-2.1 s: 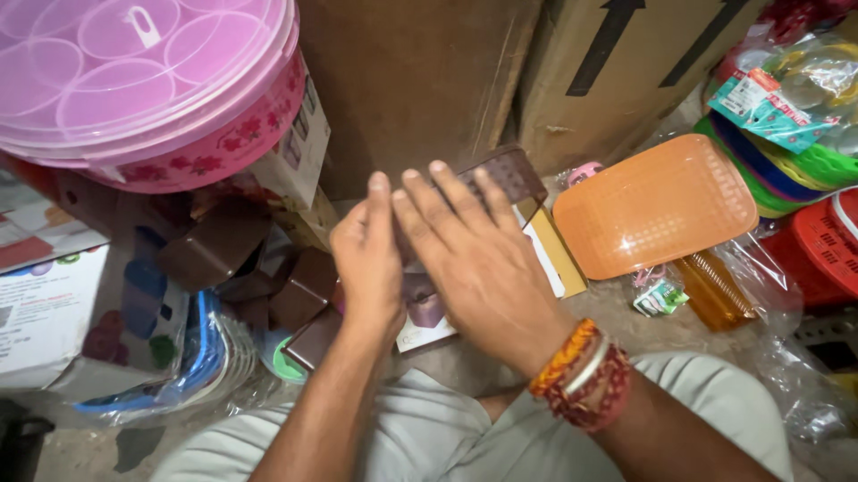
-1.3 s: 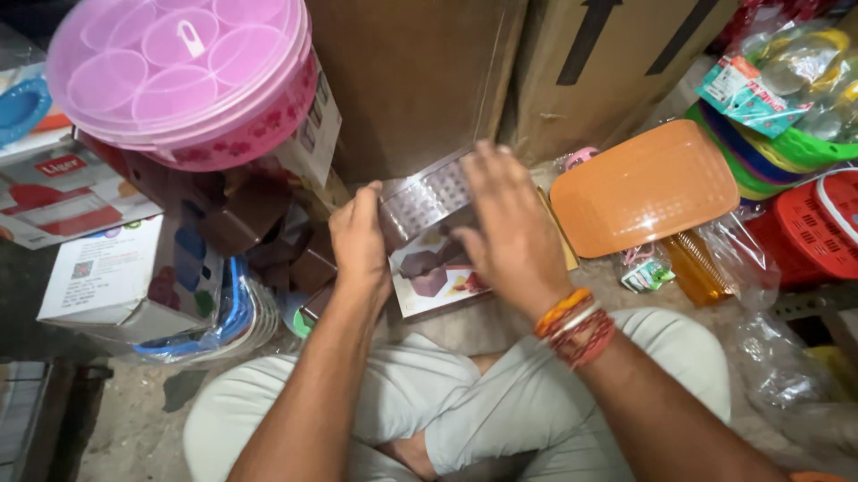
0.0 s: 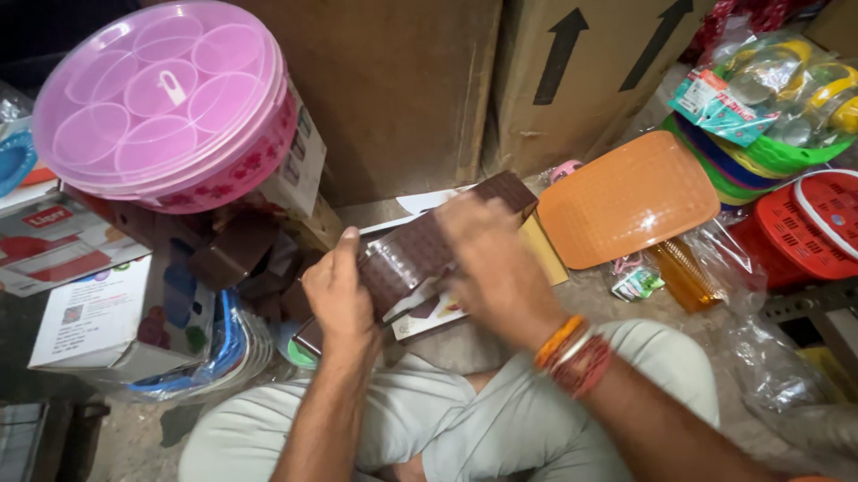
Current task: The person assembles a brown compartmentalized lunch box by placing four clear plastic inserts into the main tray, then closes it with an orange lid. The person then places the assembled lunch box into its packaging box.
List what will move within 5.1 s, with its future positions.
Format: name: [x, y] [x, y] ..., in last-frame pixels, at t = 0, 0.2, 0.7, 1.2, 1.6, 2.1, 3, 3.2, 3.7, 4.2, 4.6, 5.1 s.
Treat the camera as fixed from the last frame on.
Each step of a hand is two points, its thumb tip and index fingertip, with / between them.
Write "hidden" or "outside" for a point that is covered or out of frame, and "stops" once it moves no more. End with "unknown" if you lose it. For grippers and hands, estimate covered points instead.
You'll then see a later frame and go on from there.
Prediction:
brown rectangular lunch box tray: [442, 250] [438, 260] [465, 240] [467, 272] [469, 284] [468, 261] [460, 253] stops
brown square insert: [233, 250] [233, 250] [233, 250] [233, 250] [233, 250] [233, 250] [244, 236] [234, 243] [298, 239] [423, 263] [437, 271] [443, 240]
left hand: [348, 233]/[355, 279] [338, 253]/[350, 284] [377, 275]/[345, 239] [393, 288]/[377, 262] [391, 300]/[404, 290] [418, 308]/[394, 298] [275, 284]/[224, 227] [257, 276]/[226, 227] [317, 281]/[267, 239] [385, 274]/[391, 271] [411, 286]/[406, 283] [316, 260]/[297, 248]
right hand: [455, 287]/[447, 212] [492, 253]/[501, 194] [569, 220]/[555, 184] [481, 269]/[492, 245] [473, 364]/[463, 317] [466, 313]/[468, 317] [441, 309]/[442, 289] [444, 308]/[448, 292] [438, 288]/[435, 267] [439, 254]/[433, 246] [452, 275]/[450, 259] [462, 234]/[471, 217]

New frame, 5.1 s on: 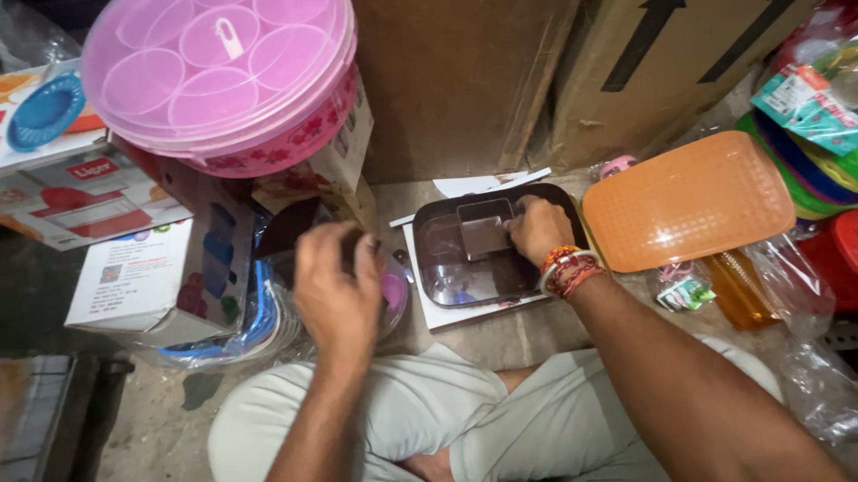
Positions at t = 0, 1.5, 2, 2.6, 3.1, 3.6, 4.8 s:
brown rounded corner insert: [295, 230] [449, 243] [454, 245] [443, 235] [446, 225] stops
brown rounded corner insert: [349, 263] [349, 263] [349, 263] [349, 263] [349, 263] hidden [469, 255]
left hand: [367, 240]/[348, 225] [430, 272]/[431, 256] [462, 295]/[470, 272] [441, 269]/[434, 261] [438, 254]/[422, 243] [415, 251]/[395, 226] [448, 269]/[434, 241]
right hand: [508, 224]/[518, 207] [466, 249]/[474, 233] [470, 252]/[475, 221] [483, 251]/[485, 228] [496, 262]/[494, 229] [501, 266]/[502, 226] [505, 260]/[487, 227]

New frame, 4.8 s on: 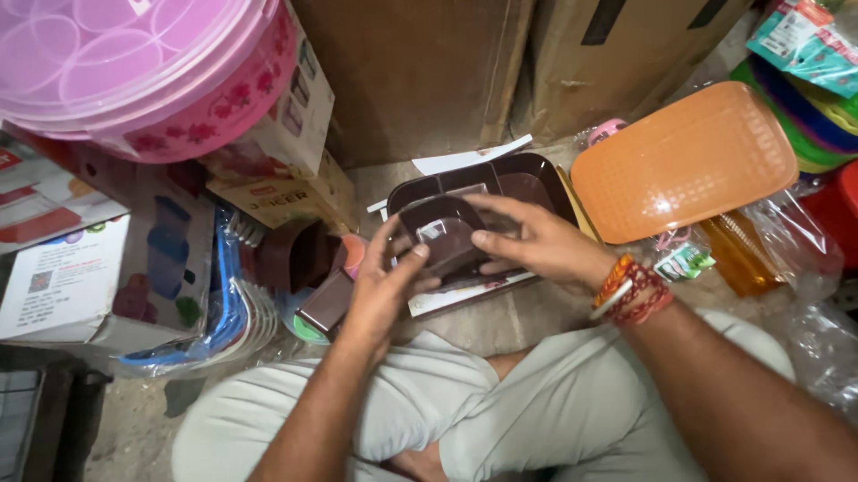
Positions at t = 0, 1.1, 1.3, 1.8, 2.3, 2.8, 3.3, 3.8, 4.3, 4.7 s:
brown rounded corner insert: [444, 234] [430, 254] [430, 251] [431, 258] stops
brown rounded corner insert: [327, 304] [327, 304] [327, 304] [327, 304] [327, 304] [327, 304] [339, 291] [352, 278] [433, 226] [460, 220]
left hand: [420, 251]/[405, 222] [406, 254]/[400, 269] [404, 249]/[399, 269] [409, 261]/[390, 270] [411, 267]/[394, 235] [404, 256]/[388, 234] [351, 285]/[344, 266] [338, 255]/[336, 238] [425, 269]/[402, 214] [466, 284]/[471, 235]
right hand: [479, 237]/[460, 202] [448, 254]/[455, 218] [445, 274]/[451, 213] [456, 271]/[453, 225] [457, 278]/[455, 223] [456, 270]/[456, 221] [478, 231]/[478, 216] [479, 223]/[477, 213] [477, 210]/[468, 225] [478, 230]/[466, 193]

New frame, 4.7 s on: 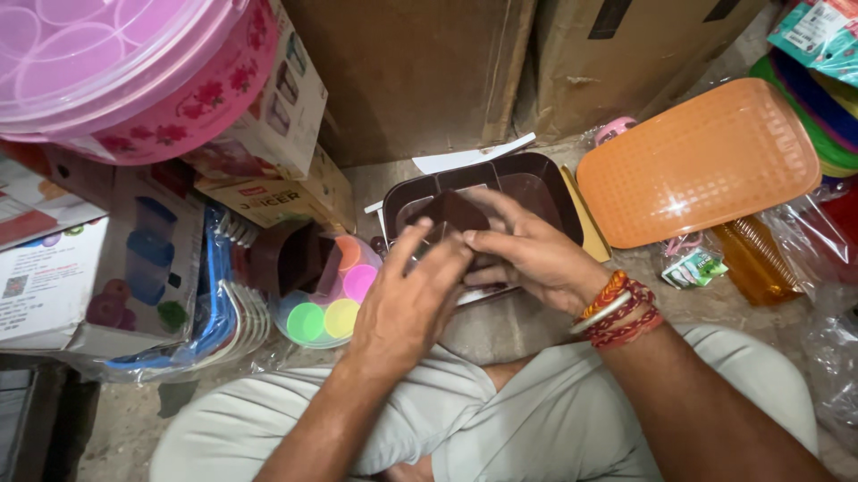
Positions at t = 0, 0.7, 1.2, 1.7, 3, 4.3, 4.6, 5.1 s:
brown rounded corner insert: [452, 228] [428, 222] [517, 176] [523, 182] [439, 232] [535, 225] [528, 235] [532, 232]
left hand: [459, 293]/[463, 244] [418, 257]/[395, 219] [427, 264]/[404, 221] [429, 285]/[413, 249] [441, 276]/[408, 205] [427, 259]/[430, 237] [430, 261]/[431, 241] [422, 256]/[422, 240]
right hand: [472, 237]/[462, 197] [455, 279]/[446, 239] [529, 214]/[510, 199] [539, 219]/[522, 211] [463, 270]/[447, 254] [562, 200]/[551, 174] [549, 212]/[541, 190] [546, 201]/[542, 186]

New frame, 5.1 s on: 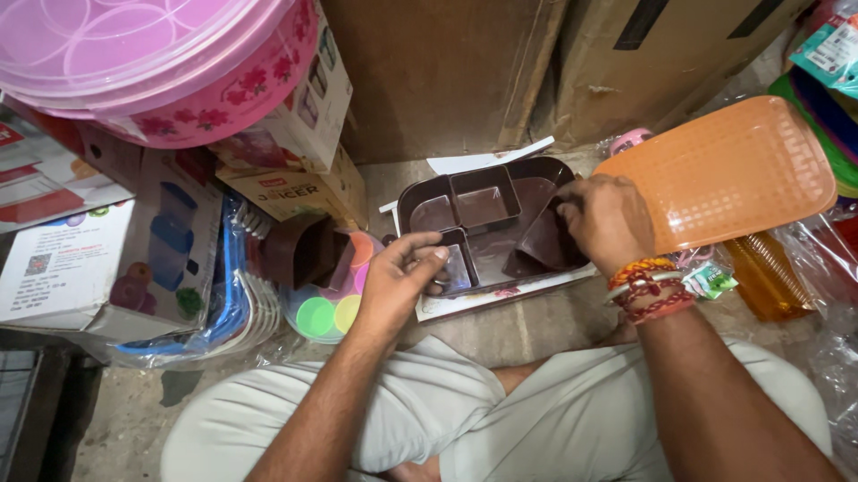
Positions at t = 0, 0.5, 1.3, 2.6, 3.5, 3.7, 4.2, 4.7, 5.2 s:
brown rounded corner insert: [299, 252] [299, 252] [299, 252] [336, 227] [460, 228] [463, 219] [545, 173] [538, 185] [541, 186]
left hand: [441, 255]/[440, 239] [444, 257]/[442, 244] [428, 252]/[425, 250] [302, 219]/[293, 205] [437, 247]/[428, 200] [429, 239]/[424, 198] [438, 244]/[433, 221] [435, 241]/[429, 223] [379, 217]/[375, 212]
right hand: [565, 207]/[562, 192] [547, 214]/[537, 198] [528, 252]/[545, 211] [537, 206]/[544, 185] [495, 223]/[490, 183] [500, 251]/[490, 229] [574, 198]/[561, 186] [560, 204]/[559, 181] [545, 218]/[544, 191]

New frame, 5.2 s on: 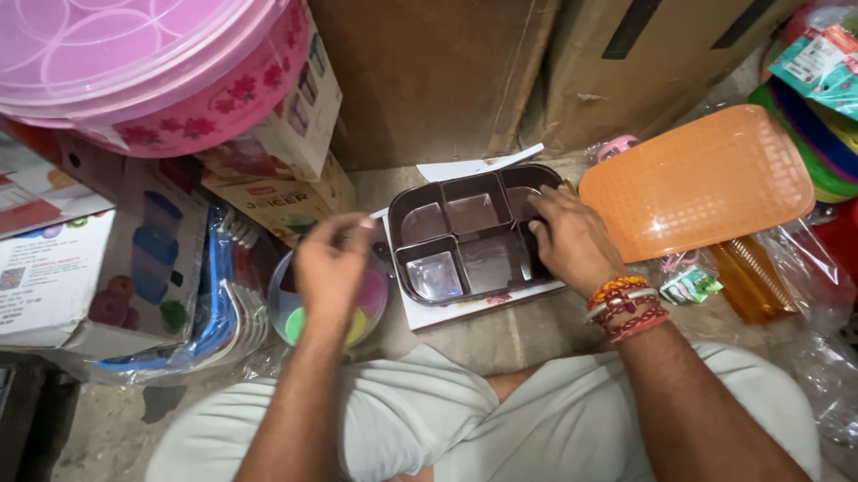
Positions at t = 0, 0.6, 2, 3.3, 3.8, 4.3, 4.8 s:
brown square insert: [327, 258] [333, 242] [495, 260] [480, 266] stops
left hand: [370, 225]/[366, 220] [348, 264]/[337, 259] [438, 279]/[425, 256] [427, 283]/[413, 234] [446, 279]/[443, 234] [355, 216]/[355, 207] [364, 235]/[366, 239]
right hand: [536, 225]/[535, 198] [547, 202]/[549, 191] [520, 238]/[524, 212] [458, 274]/[494, 216] [453, 280]/[486, 222] [494, 259]/[491, 231] [514, 250]/[493, 229]

